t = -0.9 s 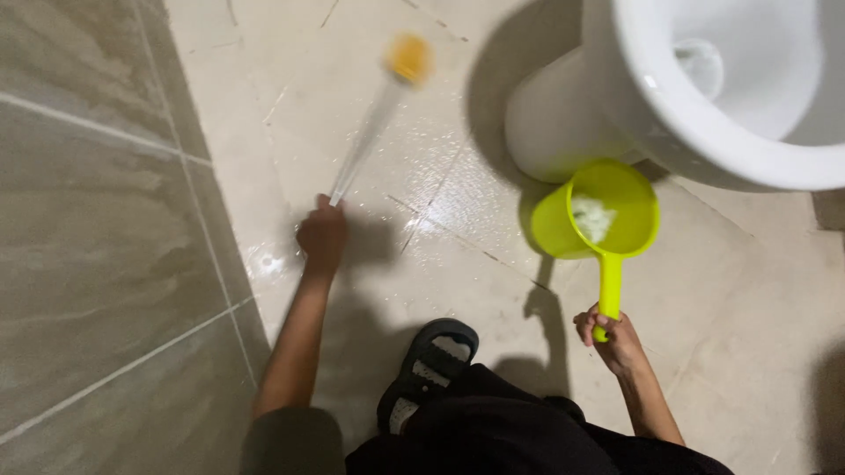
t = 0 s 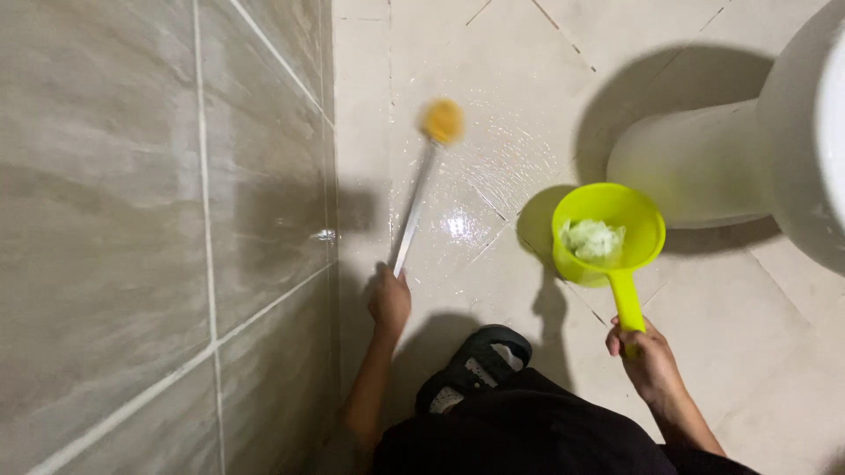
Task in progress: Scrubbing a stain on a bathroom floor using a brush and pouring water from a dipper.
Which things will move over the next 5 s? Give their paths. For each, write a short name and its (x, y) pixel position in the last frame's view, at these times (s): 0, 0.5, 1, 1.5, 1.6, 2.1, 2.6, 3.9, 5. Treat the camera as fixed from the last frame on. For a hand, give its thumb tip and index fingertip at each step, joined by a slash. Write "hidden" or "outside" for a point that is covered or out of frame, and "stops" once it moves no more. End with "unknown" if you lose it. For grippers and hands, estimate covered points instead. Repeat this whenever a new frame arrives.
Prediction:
orange scrub brush with long metal handle: (424, 178) (407, 228) (374, 182) (373, 159) (391, 149) (380, 191) (400, 222) (406, 229) (373, 140)
lime green plastic dipper: (610, 240) (600, 181) (538, 152) (544, 133) (541, 128) (552, 118) (471, 79) (514, 89) (553, 132)
white crumpled scrubbing cloth: (591, 239) (584, 173) (525, 145) (528, 128) (525, 126) (531, 128) hidden (336, 222) (336, 222)
left hand: (404, 270)/(390, 268) (403, 305)/(393, 304) (398, 278)/(390, 282) (414, 250)/(403, 252) (423, 245)/(414, 248) (386, 289)/(371, 289) (414, 318)/(411, 322) (402, 334)/(403, 351) (269, 126)/(268, 117)
right hand: (625, 342)/(615, 323) (615, 306)/(606, 287) (569, 250)/(558, 240) (561, 218)/(555, 210) (558, 226)/(552, 220) (564, 191)/(551, 183) (530, 164)/(530, 154) (526, 160)/(527, 156) (552, 215)/(554, 213)

